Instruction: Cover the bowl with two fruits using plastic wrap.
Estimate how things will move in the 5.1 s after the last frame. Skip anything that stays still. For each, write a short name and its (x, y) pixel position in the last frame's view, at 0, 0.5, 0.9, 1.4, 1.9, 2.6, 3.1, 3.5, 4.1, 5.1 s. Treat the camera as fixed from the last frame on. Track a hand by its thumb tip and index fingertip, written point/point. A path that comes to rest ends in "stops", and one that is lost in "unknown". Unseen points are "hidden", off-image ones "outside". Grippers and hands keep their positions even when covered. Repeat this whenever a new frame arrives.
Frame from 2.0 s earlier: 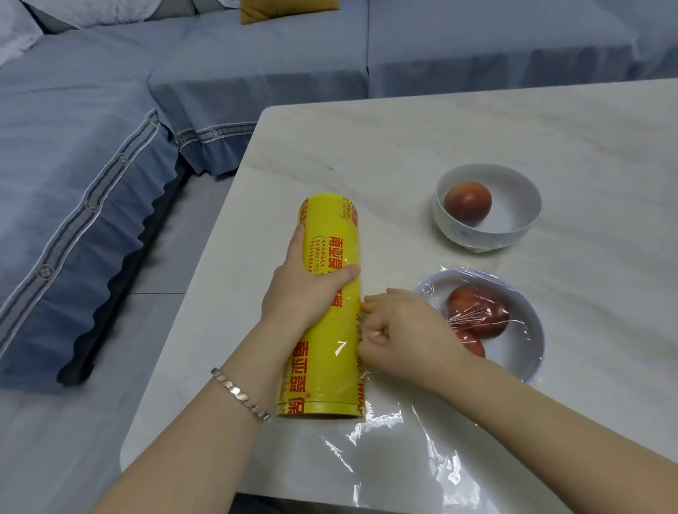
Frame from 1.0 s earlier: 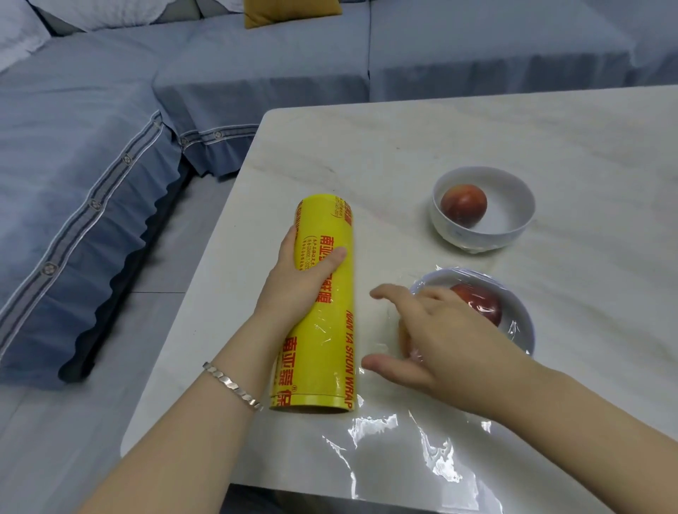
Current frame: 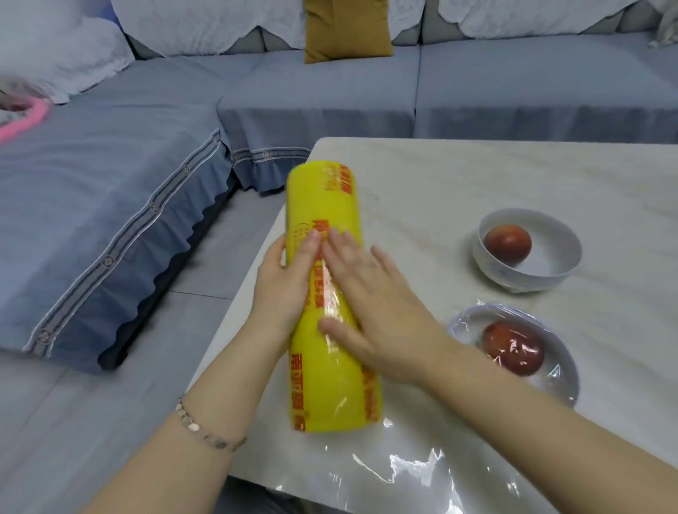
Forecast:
yellow plastic wrap roll: (329, 297) (316, 178) (352, 180) stops
white bowl with two fruits: (510, 362) (508, 377) (509, 370) (512, 374) (517, 394) stops
clear plastic wrap sheet: (514, 352) (505, 379) (512, 367) (516, 370) (525, 389) (527, 384) (521, 376) (516, 380) (501, 388) (535, 399)
left hand: (314, 230)/(311, 229) (328, 151)/(253, 151) (379, 189)/(307, 158) (454, 317)/(434, 304) (465, 306)/(463, 320) (478, 319)/(469, 329) (440, 300)/(445, 326) (426, 298)/(442, 320) (425, 334)/(409, 320) (585, 475)/(519, 321)
right hand: (308, 311)/(317, 240) (462, 324)/(454, 335) (528, 324)/(519, 321) (543, 323)/(540, 349) (551, 350)/(541, 318) (474, 296)/(512, 315) (484, 294)/(525, 315) (481, 286)/(522, 308) (513, 295)/(520, 326) (547, 329)/(571, 363)

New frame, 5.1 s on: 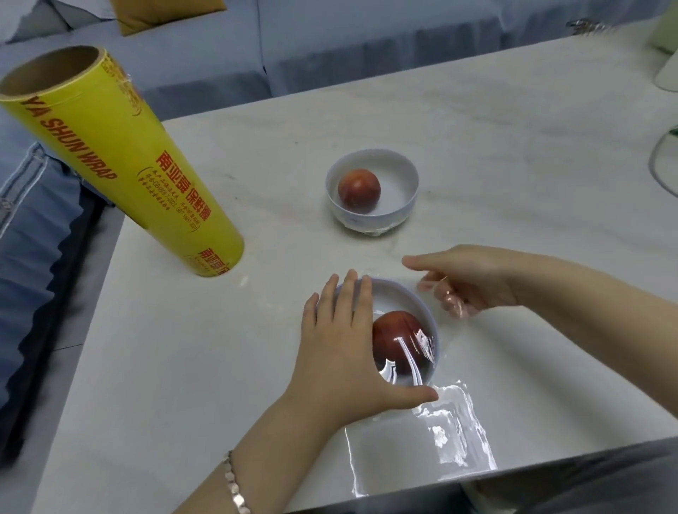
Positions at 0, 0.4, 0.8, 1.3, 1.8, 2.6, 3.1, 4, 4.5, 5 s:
white bowl with two fruits: (373, 341) (375, 339) (376, 338) (377, 337) (376, 339) (373, 334) (330, 304) (325, 304) stops
clear plastic wrap sheet: (386, 339) (386, 333) (384, 332) (385, 331) (382, 333) (381, 329) (340, 298) (334, 300) stops
left hand: (432, 393)/(366, 267) (432, 395)/(370, 270) (435, 395)/(371, 287) (433, 395)/(369, 292) (435, 393)/(372, 286) (438, 373)/(363, 277) (397, 316)/(325, 230) (394, 305)/(306, 246) (362, 372)/(341, 249) (358, 363)/(341, 247)
right hand: (393, 266)/(418, 290) (390, 252)/(405, 272) (407, 254)/(417, 274) (384, 266)/(403, 264) (352, 279)/(392, 283) (384, 241)/(402, 286) (353, 230)/(368, 242) (365, 263)/(365, 287) (379, 234)/(381, 250) (386, 248)/(386, 260)

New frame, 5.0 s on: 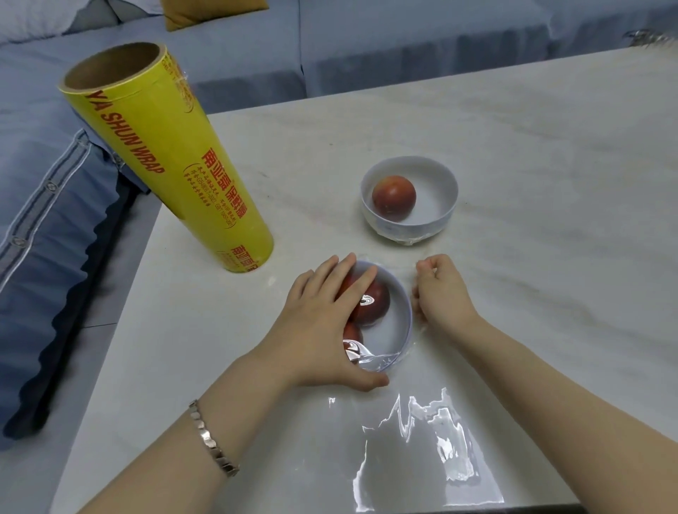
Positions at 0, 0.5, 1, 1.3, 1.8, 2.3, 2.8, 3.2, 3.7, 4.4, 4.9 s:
white bowl with two fruits: (355, 316) (338, 323) (339, 325) (339, 324) (343, 323) (345, 326) (346, 326) (344, 327) (345, 328) (359, 365) (381, 398)
clear plastic wrap sheet: (367, 314) (348, 321) (349, 323) (355, 323) (347, 321) (354, 325) (358, 325) (353, 329) (356, 330) (361, 363) (384, 396)
left hand: (387, 378)/(376, 256) (405, 365)/(334, 262) (363, 398)/(350, 261) (366, 395)/(346, 262) (410, 353)/(317, 268) (380, 387)/(353, 252) (388, 381)/(347, 253) (368, 399)/(342, 261) (367, 392)/(333, 263) (324, 279)/(337, 306) (385, 344)/(377, 325)
right hand: (419, 260)/(419, 271) (387, 292)/(390, 306) (411, 263)/(408, 279) (423, 279)/(422, 295) (423, 294)/(413, 340) (424, 267)/(418, 285) (437, 280)/(430, 295) (407, 324)/(407, 352) (436, 318)/(426, 338) (411, 337)/(401, 341) (402, 324)/(404, 357)

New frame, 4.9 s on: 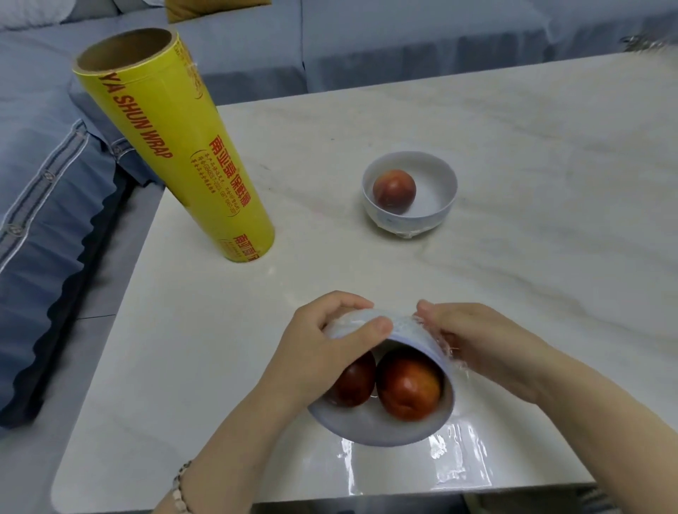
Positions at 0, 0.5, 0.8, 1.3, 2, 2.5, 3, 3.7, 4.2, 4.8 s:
white bowl with two fruits: (381, 378) (379, 378) (376, 376) (369, 379) (365, 374) (363, 371) (368, 359) (357, 369) (358, 372) (353, 369)
clear plastic wrap sheet: (385, 376) (386, 370) (382, 364) (370, 379) (365, 374) (363, 371) (368, 359) (364, 364) (364, 366) (355, 368)
left hand: (386, 325)/(378, 310) (381, 319)/(387, 308) (379, 332)/(383, 319) (360, 336)/(386, 321) (351, 324)/(378, 314) (350, 302)/(344, 282) (329, 298)/(335, 298) (349, 297)/(375, 301) (352, 301)/(392, 300) (340, 299)/(367, 288)
right hand: (403, 307)/(403, 342) (413, 289)/(423, 294) (405, 255)/(414, 265) (365, 310)/(375, 320) (362, 378)/(365, 314) (378, 347)/(359, 315) (407, 294)/(396, 305) (394, 276)/(400, 295) (433, 284)/(410, 302) (359, 286)/(368, 288)

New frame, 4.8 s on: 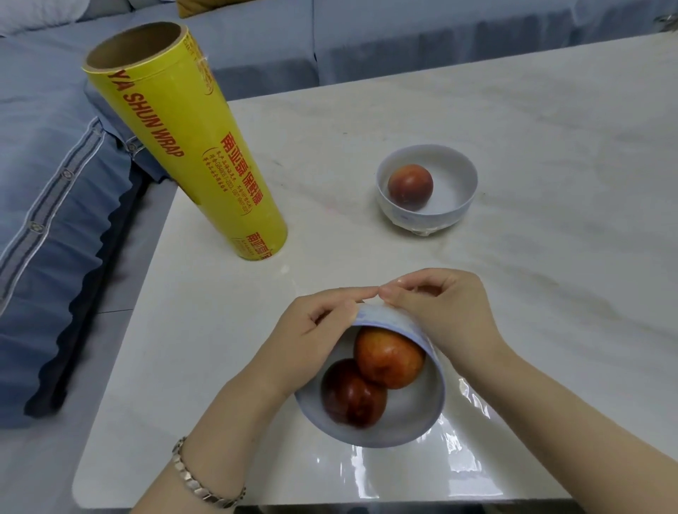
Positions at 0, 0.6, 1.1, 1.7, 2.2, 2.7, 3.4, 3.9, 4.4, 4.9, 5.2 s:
white bowl with two fruits: (370, 375) (370, 380) (365, 376) (399, 371) (390, 378) (395, 384) (402, 386) (399, 386) (394, 379) (408, 378) (406, 381)
clear plastic wrap sheet: (372, 373) (372, 380) (365, 376) (399, 371) (392, 376) (399, 378) (403, 382) (399, 384) (394, 379) (408, 378) (410, 378)
left hand: (356, 302)/(384, 291) (357, 309)/(396, 306) (342, 305)/(371, 299) (346, 292)/(367, 305) (378, 293)/(397, 300) (389, 313)/(398, 302) (396, 322)/(405, 301) (391, 315)/(408, 312) (385, 293)/(398, 303) (360, 301)/(385, 301) (394, 284)/(400, 316)
right hand: (375, 287)/(385, 290) (409, 313)/(411, 300) (367, 320)/(356, 309) (437, 316)/(417, 305) (412, 307)/(411, 312) (427, 279)/(437, 291) (393, 294)/(413, 307) (425, 329)/(425, 328) (432, 301)/(448, 354) (436, 301)/(434, 321) (431, 295)/(439, 321)

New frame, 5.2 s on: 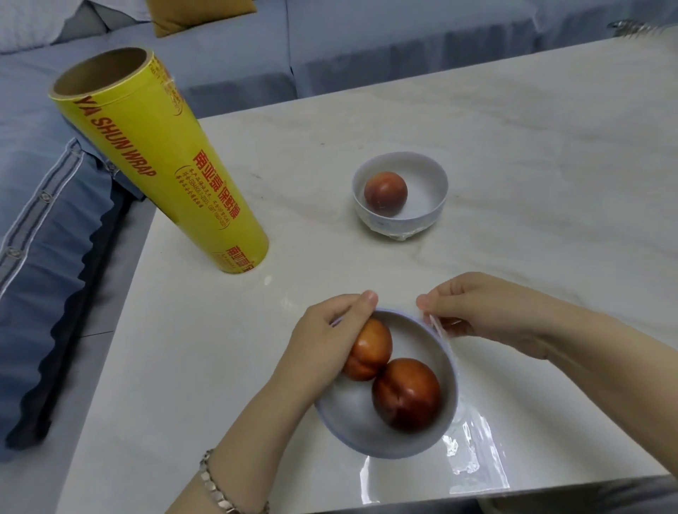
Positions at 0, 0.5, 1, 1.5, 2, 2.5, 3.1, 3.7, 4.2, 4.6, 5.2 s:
white bowl with two fruits: (386, 383) (390, 391) (391, 394) (394, 393) (391, 392) (388, 392) (399, 386) (396, 396) stops
clear plastic wrap sheet: (389, 379) (393, 387) (395, 390) (398, 389) (392, 389) (388, 392) (401, 386) (399, 394) (400, 397) (398, 392) (401, 391)
left hand: (370, 288)/(377, 320) (382, 308)/(386, 330) (387, 316)/(387, 333) (396, 316)/(403, 322) (388, 314)/(392, 312) (372, 307)/(379, 305) (344, 300)/(373, 312) (376, 307)/(388, 321) (380, 310)/(387, 325) (371, 311)/(378, 325) (377, 310)/(384, 325)
right hand: (406, 297)/(415, 322) (387, 310)/(410, 318) (394, 307)/(410, 314) (389, 306)/(409, 322) (377, 299)/(388, 314) (415, 289)/(400, 293) (422, 309)/(412, 319) (413, 326)/(413, 331) (424, 270)/(438, 280) (425, 321)/(434, 332) (395, 312)/(420, 327)

